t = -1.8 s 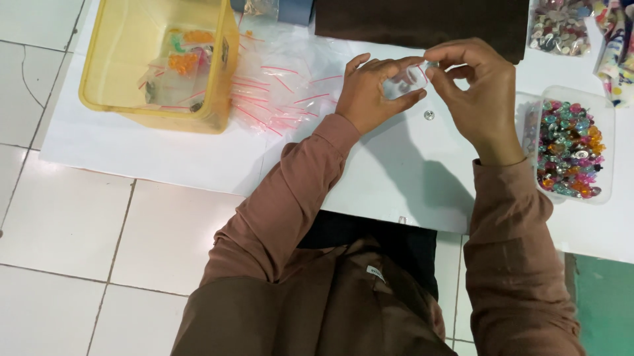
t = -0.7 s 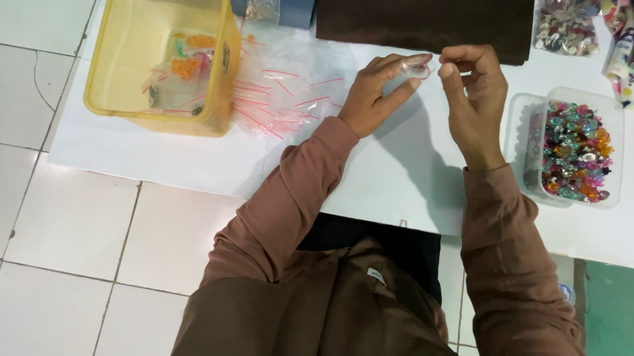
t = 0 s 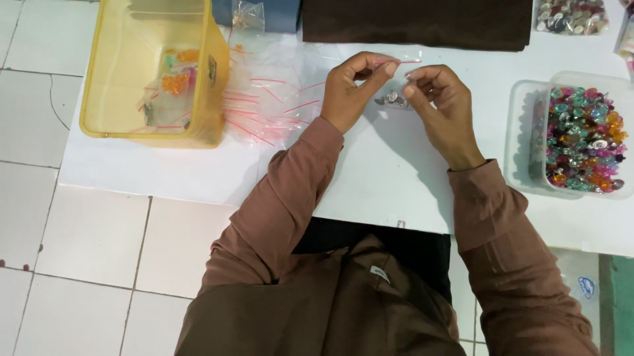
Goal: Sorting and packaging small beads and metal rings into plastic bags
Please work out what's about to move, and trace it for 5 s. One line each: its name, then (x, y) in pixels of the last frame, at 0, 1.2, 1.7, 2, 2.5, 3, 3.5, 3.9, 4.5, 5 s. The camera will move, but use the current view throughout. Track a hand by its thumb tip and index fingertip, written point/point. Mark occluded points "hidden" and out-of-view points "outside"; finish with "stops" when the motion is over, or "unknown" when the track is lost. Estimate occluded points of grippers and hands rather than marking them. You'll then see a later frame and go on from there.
small clear zip bag of silver buttons: (395, 84) (402, 99) (405, 80) (387, 69) (385, 74) (387, 73) (412, 85) (418, 58) (421, 51) (409, 74)
left hand: (393, 66)/(395, 66) (407, 84)/(401, 94) (379, 56)/(393, 46) (383, 58)/(388, 39) (382, 59)/(384, 53) (379, 55)/(383, 32) (408, 101)/(407, 91) (404, 86)/(408, 71) (402, 85)/(403, 74) (398, 85)/(402, 77)
right hand: (405, 86)/(410, 79) (415, 83)/(420, 90) (412, 86)/(417, 84) (393, 96)/(395, 96) (394, 97)/(397, 99) (397, 94)/(400, 95) (436, 70)/(442, 69) (405, 88)/(412, 88) (403, 85)/(407, 86) (404, 98)/(406, 94)

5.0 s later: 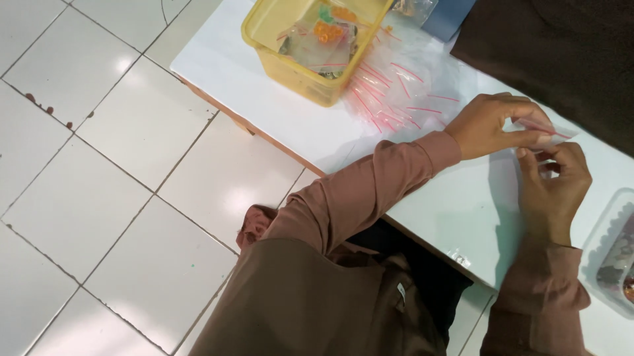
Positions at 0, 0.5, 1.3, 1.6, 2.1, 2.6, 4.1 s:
small clear zip bag of silver buttons: (540, 133) (460, 110) (342, 42) (335, 43) (335, 43) hidden hidden
left hand: (548, 138)/(550, 133) (441, 115)/(453, 107) (348, 81)/(319, 74) (351, 79)/(342, 46) (584, 212)/(627, 189) (630, 292)/(633, 284) outside
right hand: (524, 151)/(530, 149) (453, 103)/(461, 105) (368, 47)/(338, 28) (438, 84)/(430, 42) outside outside outside

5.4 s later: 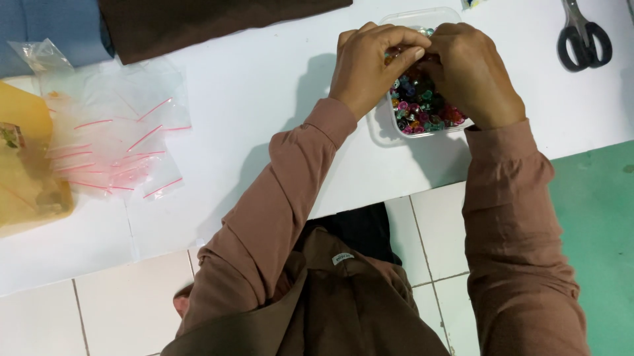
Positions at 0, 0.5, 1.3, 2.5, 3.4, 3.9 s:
left hand: (422, 50)/(426, 45) (406, 48)/(422, 42) (408, 47)/(415, 18) (418, 91)/(415, 92) (403, 69)/(406, 59) (403, 64)/(407, 55)
right hand: (423, 59)/(420, 57) (424, 80)/(417, 70) (427, 37)/(425, 36) (460, 44)/(450, 41) (469, 45)/(462, 42) (454, 73)/(434, 62)

